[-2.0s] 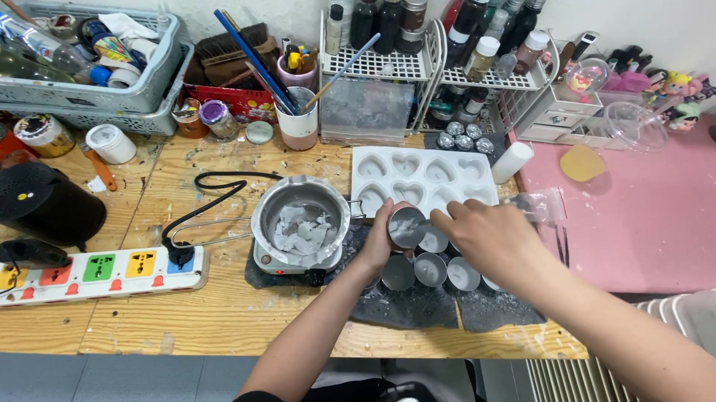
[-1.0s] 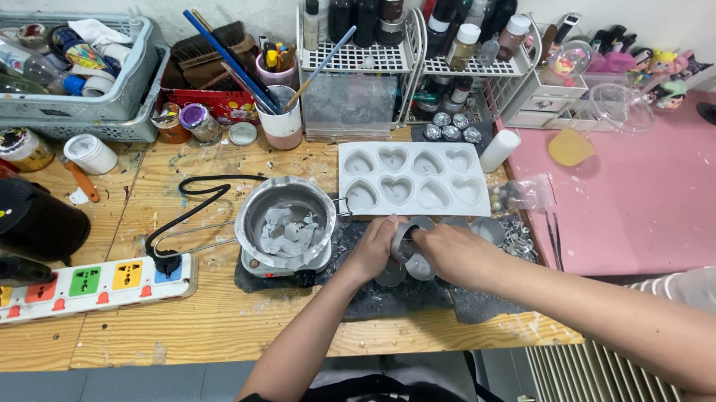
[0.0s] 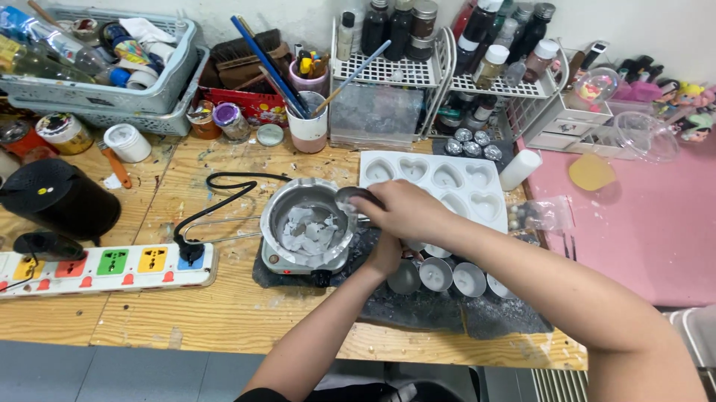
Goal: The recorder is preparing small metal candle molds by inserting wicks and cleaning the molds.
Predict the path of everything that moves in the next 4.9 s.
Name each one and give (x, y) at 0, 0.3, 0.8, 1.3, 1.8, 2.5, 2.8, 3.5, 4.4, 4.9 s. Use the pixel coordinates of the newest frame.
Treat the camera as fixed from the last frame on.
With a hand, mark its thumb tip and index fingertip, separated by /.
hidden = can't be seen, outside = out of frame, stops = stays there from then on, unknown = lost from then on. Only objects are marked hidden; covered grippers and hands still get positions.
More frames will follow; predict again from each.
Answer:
small round metal candle mold: (418, 240) (415, 240) (414, 230) (416, 235) (427, 242) hidden hidden hidden (373, 236) (373, 236)
metal spoon: (365, 199) (357, 198) (441, 213) (424, 236) (435, 243) (409, 224) (349, 204) (358, 212) (402, 224) (421, 219)
left hand: (397, 214)/(418, 230) (397, 213)/(420, 227) (396, 208)/(427, 231) (403, 209)/(429, 229) (414, 218)/(432, 241) (385, 217)/(417, 232) (408, 224)/(419, 245) (418, 226)/(430, 245) (372, 301)/(390, 309) (272, 312)/(273, 288)
right hand: (354, 206)/(374, 213) (345, 206)/(359, 198) (449, 221)/(454, 215) (450, 243)/(452, 242) (452, 263)/(447, 257) (392, 209)/(404, 240) (344, 231)/(367, 209) (349, 227)/(378, 215) (383, 249)/(390, 212) (404, 237)/(414, 222)

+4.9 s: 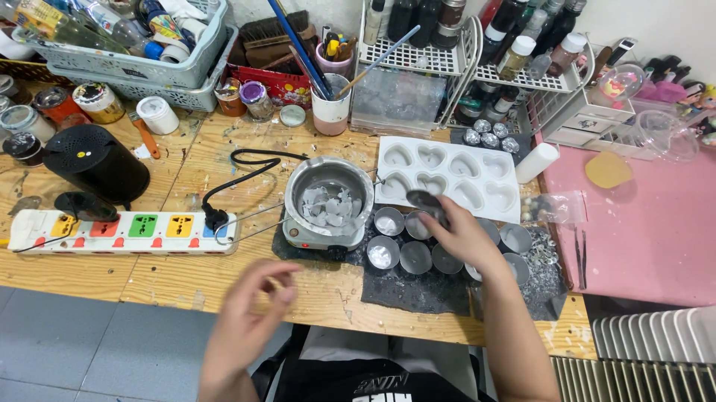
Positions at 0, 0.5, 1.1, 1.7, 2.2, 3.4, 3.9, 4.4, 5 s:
metal spoon: (433, 208) (410, 259) (360, 217) (345, 201) (349, 194) (342, 213) (349, 201) (346, 225) (352, 206)
left hand: (286, 286)/(288, 263) (366, 250)/(367, 242) (253, 235)/(231, 223) (329, 282)/(344, 270) (339, 283)/(348, 278) stops
right hand: (415, 224)/(425, 210) (432, 292)/(422, 257) (377, 229)/(377, 220) (349, 209)/(357, 204) (357, 204)/(363, 201) (350, 225)/(347, 216) (355, 204)/(357, 203) (359, 246)/(356, 234) (357, 218)/(357, 211)

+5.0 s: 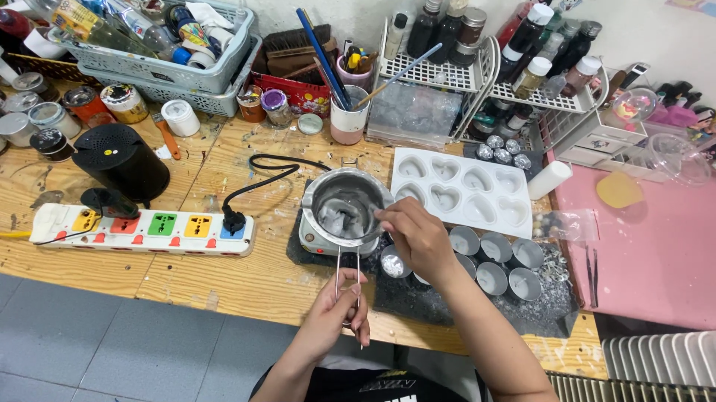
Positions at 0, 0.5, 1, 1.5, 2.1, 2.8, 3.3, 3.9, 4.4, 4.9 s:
metal spoon: (375, 212) (379, 222) (375, 218) (375, 228) (377, 217) (375, 217) (375, 218) (387, 205) (389, 208) (375, 216)
left hand: (356, 285)/(366, 284) (356, 284)/(366, 284) (355, 284)/(366, 284) (356, 285)/(365, 283) (355, 284)/(365, 282) (355, 283)/(363, 283) (355, 285)/(365, 283) (353, 277)/(358, 279) (353, 258)/(360, 268) (359, 258)/(366, 268)
right hand: (380, 224)/(380, 217) (386, 232)/(386, 224) (383, 238)/(383, 227) (387, 238)/(385, 231) (386, 228)/(385, 220) (387, 233)/(384, 223) (384, 235)/(384, 226) (400, 209)/(396, 208) (406, 219)/(402, 217) (385, 238)/(385, 226)

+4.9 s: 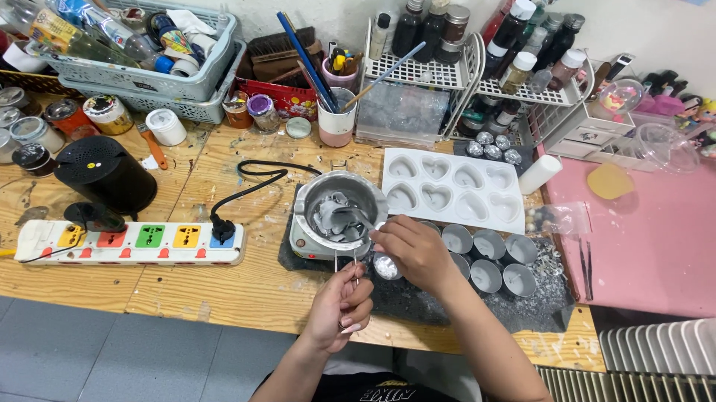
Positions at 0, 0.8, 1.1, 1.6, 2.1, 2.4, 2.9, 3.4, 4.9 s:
metal spoon: (365, 223) (380, 216) (364, 226) (370, 218) (381, 205) (368, 217) (364, 216) (376, 215) (372, 220)
right hand: (376, 245)/(375, 233) (393, 228)/(392, 223) (372, 245)/(371, 232) (383, 234)/(381, 225) (397, 208)/(392, 210) (373, 226)/(375, 225) (370, 223)/(378, 222) (381, 225)/(386, 223) (388, 222)/(385, 223)

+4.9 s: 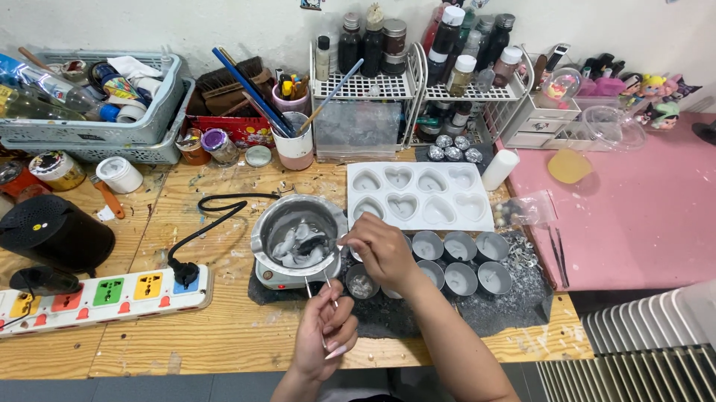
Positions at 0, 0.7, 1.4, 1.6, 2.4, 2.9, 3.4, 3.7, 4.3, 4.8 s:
metal spoon: (330, 242) (326, 231) (327, 216) (315, 217) (330, 215) (333, 219) (327, 224) (324, 235) (328, 224) (324, 218)
left hand: (325, 286)/(332, 299) (375, 271)/(383, 280) (367, 277)/(370, 280) (359, 270)/(364, 273) (366, 282)/(370, 284) stops
right hand: (345, 242)/(344, 243) (337, 234)/(337, 229) (338, 214)/(338, 213) (330, 218)/(328, 215) (334, 218)/(337, 214) (337, 225)/(340, 219) (334, 227)/(335, 222) (336, 235)/(334, 232) (338, 230)/(336, 226) (331, 229)/(335, 222)

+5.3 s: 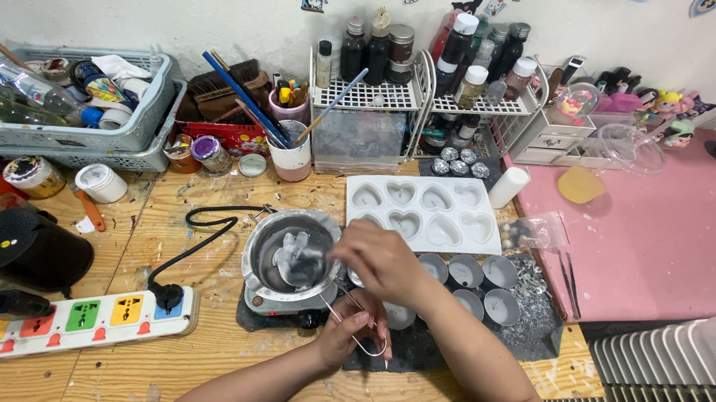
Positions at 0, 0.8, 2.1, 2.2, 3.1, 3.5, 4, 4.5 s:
metal spoon: (324, 256) (335, 234) (328, 247) (333, 238) (325, 241) (326, 259) (321, 259) (320, 254)
right hand: (340, 249)/(335, 250) (348, 221)/(341, 230) (346, 215)/(338, 231) (352, 210)/(342, 228) (337, 235)/(334, 237) (336, 251)/(335, 251) (329, 262)/(330, 257) (326, 262)/(328, 256)

